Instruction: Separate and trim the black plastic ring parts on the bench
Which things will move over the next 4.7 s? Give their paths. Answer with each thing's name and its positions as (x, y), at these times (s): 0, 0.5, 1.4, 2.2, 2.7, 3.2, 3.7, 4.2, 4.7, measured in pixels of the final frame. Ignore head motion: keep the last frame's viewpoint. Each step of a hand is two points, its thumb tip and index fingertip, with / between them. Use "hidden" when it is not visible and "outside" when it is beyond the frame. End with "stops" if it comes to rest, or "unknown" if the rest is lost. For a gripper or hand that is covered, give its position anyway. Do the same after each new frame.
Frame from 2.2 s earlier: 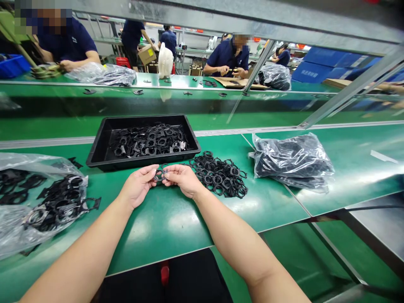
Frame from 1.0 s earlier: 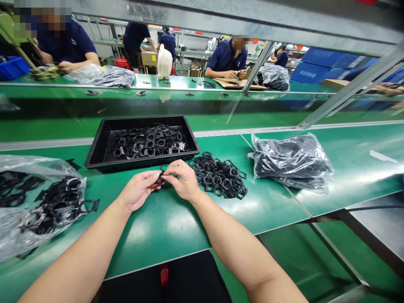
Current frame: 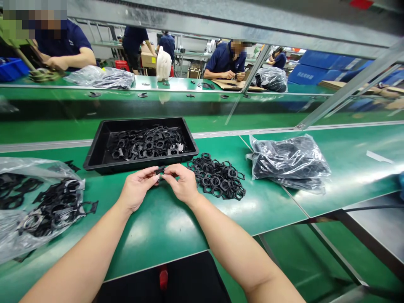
left hand: (159, 177)/(158, 168) (160, 179)/(158, 170) (163, 181)/(163, 175) (160, 178)/(160, 169) (160, 177)/(160, 168) (160, 178)/(160, 168) (163, 180)/(163, 174) (164, 180)/(159, 178) (163, 181)/(160, 180)

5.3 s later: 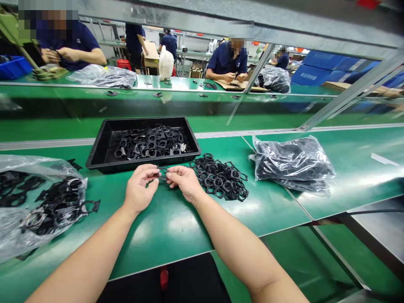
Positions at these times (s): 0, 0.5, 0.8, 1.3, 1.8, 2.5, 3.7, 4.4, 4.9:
thin black plastic ring: hidden hidden (168, 170) (167, 176) (165, 179) (165, 175) (162, 175) stops
black plastic ring plate: hidden hidden hidden hidden (116, 184) (154, 175) (156, 175) (160, 177) (159, 176)
left hand: (159, 179)/(159, 171) (161, 182)/(156, 169) (142, 161)/(132, 152) (101, 202)/(99, 188) (124, 181)/(119, 182) (161, 180)/(159, 165) (160, 180)/(158, 169) (162, 182)/(161, 172) (162, 181)/(161, 170)

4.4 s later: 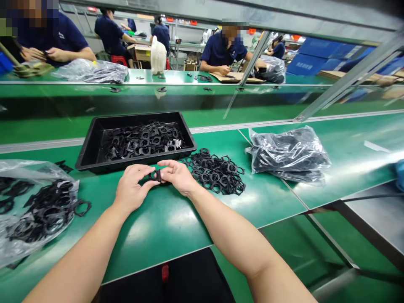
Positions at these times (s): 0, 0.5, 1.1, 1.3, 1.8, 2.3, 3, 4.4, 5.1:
left hand: (157, 180)/(155, 170) (158, 179)/(156, 168) (153, 172)/(151, 169) stops

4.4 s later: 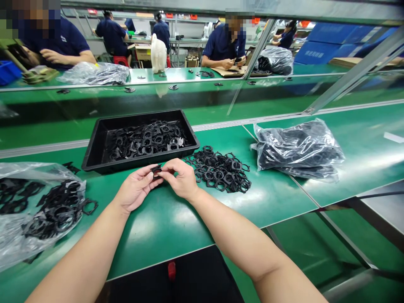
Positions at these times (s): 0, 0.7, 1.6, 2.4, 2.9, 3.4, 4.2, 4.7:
left hand: (154, 173)/(157, 165) (154, 172)/(161, 171) (161, 178)/(162, 170) (161, 178)/(164, 172) (157, 173)/(156, 169) (160, 175)/(158, 171) (161, 177)/(162, 176) (150, 165)/(153, 167)

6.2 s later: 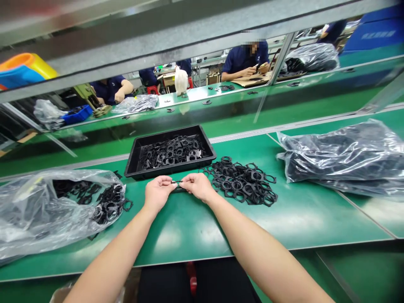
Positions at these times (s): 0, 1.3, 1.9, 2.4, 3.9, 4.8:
thin black plastic ring: hidden (200, 173) (192, 173) (184, 182) (179, 182) (178, 179)
left hand: (177, 184)/(172, 180) (134, 207)/(131, 199) (134, 202)/(134, 200) (181, 187)/(176, 177) (183, 187)/(180, 176) (177, 179)/(173, 171)
right hand: (179, 183)/(182, 185) (197, 176)/(198, 175) (195, 171)/(191, 172) (183, 179)/(187, 177) (179, 181)/(180, 175) (179, 180)/(180, 174)

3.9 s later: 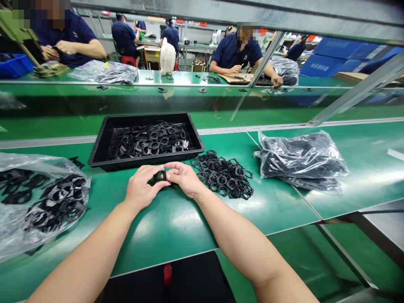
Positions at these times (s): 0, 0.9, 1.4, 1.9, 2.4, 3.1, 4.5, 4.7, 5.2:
left hand: (168, 181)/(165, 168) (162, 172)/(156, 161) (158, 169)/(158, 170) (157, 170)/(157, 174) (156, 170)/(159, 171) (160, 171)/(159, 167) (162, 173)/(167, 176) (162, 173)/(167, 176) (158, 171)/(163, 166)
right hand: (165, 175)/(165, 167) (165, 174)/(165, 166) (163, 175)/(164, 169) (162, 178)/(164, 171) (162, 176)/(164, 170) (165, 174)/(163, 166) (166, 175)/(164, 175) (167, 174)/(166, 177) (165, 172)/(168, 170)

